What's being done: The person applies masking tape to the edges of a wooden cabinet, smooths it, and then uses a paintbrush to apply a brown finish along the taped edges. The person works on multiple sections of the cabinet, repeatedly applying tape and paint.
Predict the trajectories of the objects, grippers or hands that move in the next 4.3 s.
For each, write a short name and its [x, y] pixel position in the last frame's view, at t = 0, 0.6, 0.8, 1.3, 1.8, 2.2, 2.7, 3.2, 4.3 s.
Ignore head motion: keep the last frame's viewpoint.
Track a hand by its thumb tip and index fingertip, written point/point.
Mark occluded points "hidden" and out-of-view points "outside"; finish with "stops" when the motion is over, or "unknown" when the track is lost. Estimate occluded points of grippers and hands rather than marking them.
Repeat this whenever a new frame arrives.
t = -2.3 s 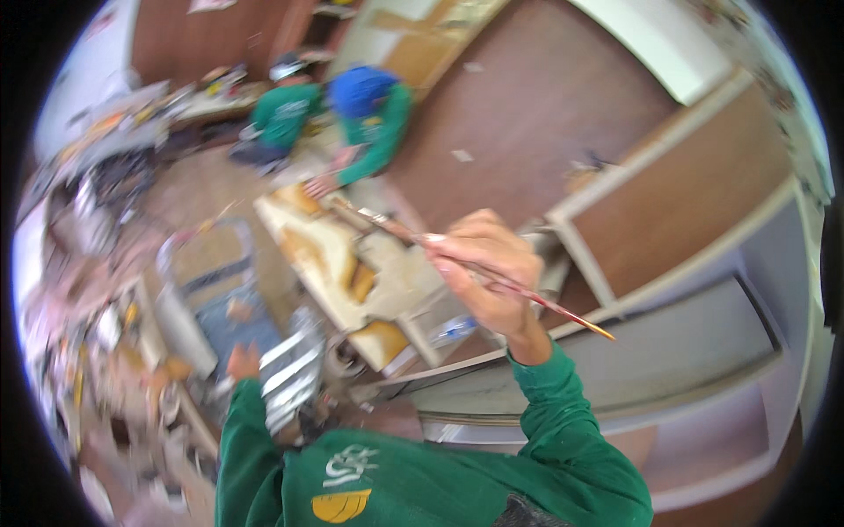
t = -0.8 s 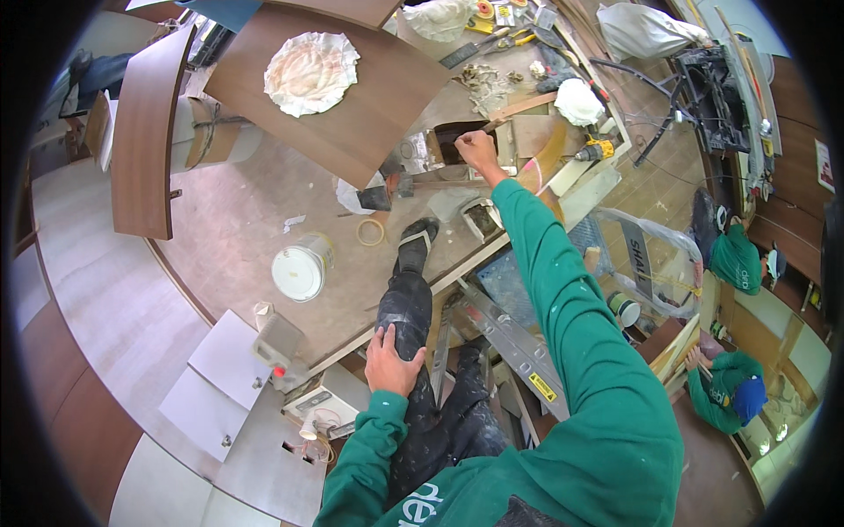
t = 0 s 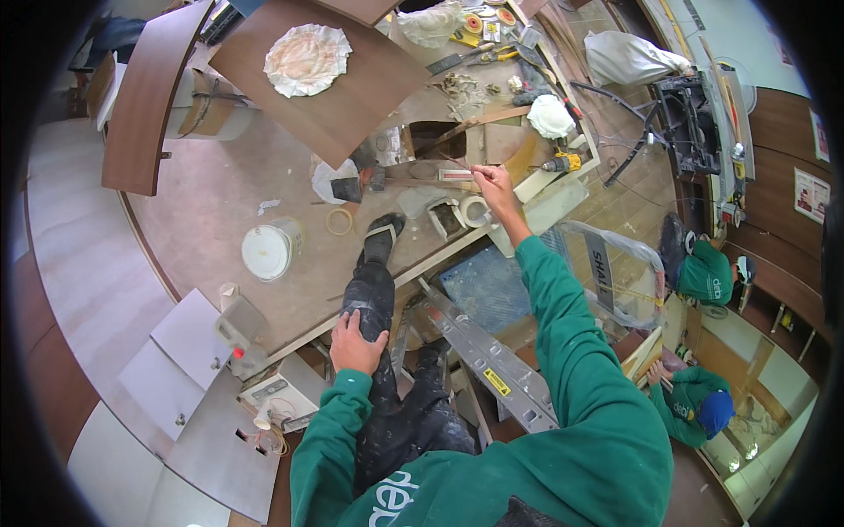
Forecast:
long red-handled paintbrush: [467, 169] [473, 173] [485, 176] [605, 274] outside outside outside outside outside
left hand: [384, 335]/[355, 312] [385, 343]/[358, 322] [384, 342]/[356, 320] [393, 319]/[372, 297] [617, 341]/[606, 327] [564, 386]/[567, 356] [538, 375]/[543, 354] stops
right hand: [474, 171]/[471, 164] [487, 180]/[482, 175] [493, 176]/[484, 176] [628, 280]/[609, 264] outside outside outside outside outside

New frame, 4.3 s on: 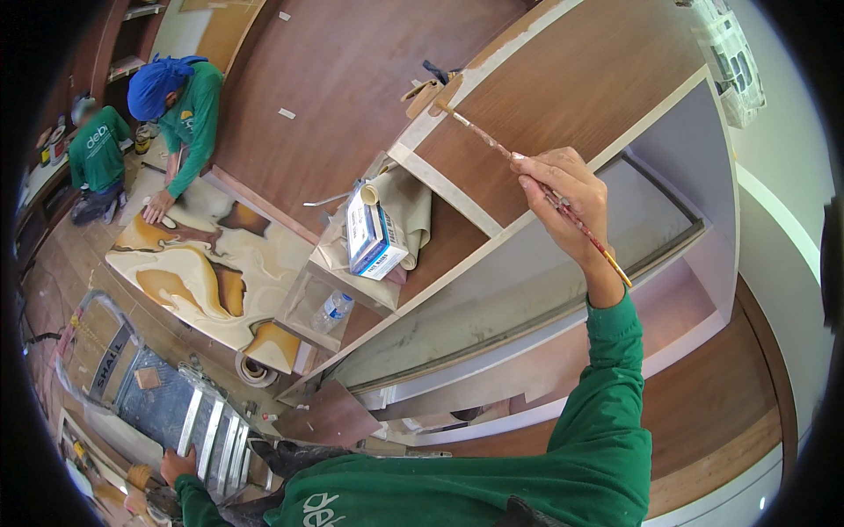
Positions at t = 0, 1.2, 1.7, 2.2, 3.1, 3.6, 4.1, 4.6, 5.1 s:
long red-handled paintbrush: [543, 187] [522, 195] [483, 231] [482, 231] [547, 180] [580, 157] [528, 198] [541, 191] [531, 128]
right hand: [533, 175]/[524, 154] [508, 192]/[501, 173] [475, 223]/[464, 207] [472, 223]/[461, 208] [530, 173]/[525, 154] [558, 146]/[554, 125] [517, 193]/[511, 175] [530, 182]/[522, 163] [518, 138]/[494, 128]

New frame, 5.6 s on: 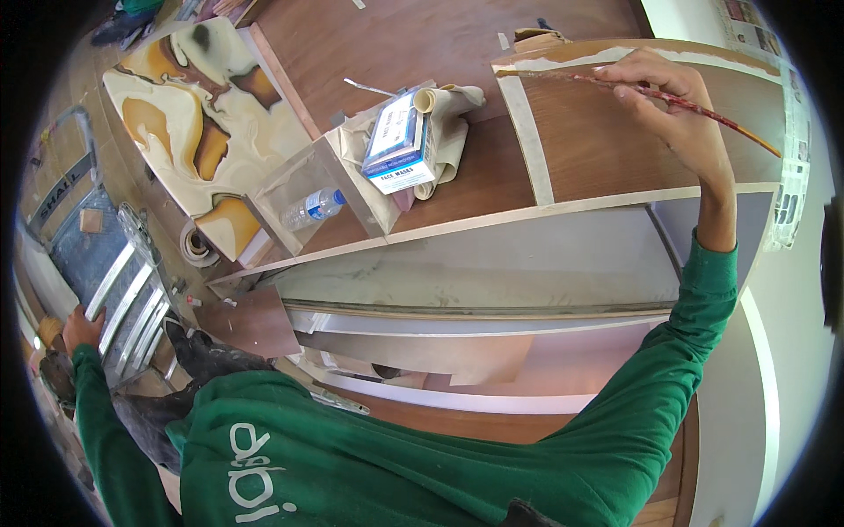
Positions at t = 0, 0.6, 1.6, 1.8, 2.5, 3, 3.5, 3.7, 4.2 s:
long red-handled paintbrush: [641, 90] [638, 81] [644, 89] [647, 116] [653, 118] [647, 120] [658, 147] [654, 138] [649, 140]
right hand: [620, 90]/[601, 74] [614, 80]/[597, 67] [618, 94]/[600, 81] [620, 116]/[603, 102] [618, 109]/[602, 94] [621, 119]/[602, 104] [628, 146]/[611, 132] [627, 140]/[610, 125] [626, 145]/[607, 134]

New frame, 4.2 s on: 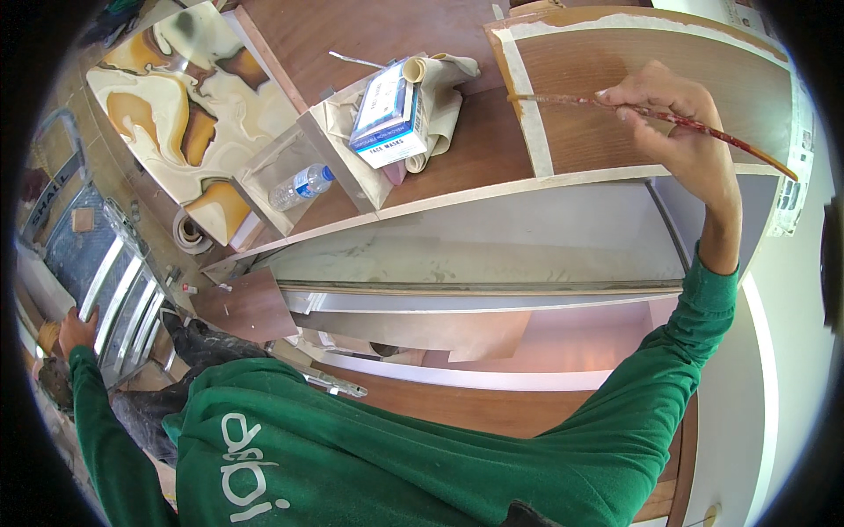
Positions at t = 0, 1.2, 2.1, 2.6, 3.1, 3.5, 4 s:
long red-handled paintbrush: [657, 113] [706, 95] [659, 159] [663, 156] [656, 189] [659, 191] [661, 196]
right hand: [631, 117]/[612, 105] [690, 89]/[678, 66] [634, 157]/[615, 144] [635, 155]/[616, 141] [629, 187]/[614, 174] [630, 187]/[617, 177] [634, 194]/[619, 184]

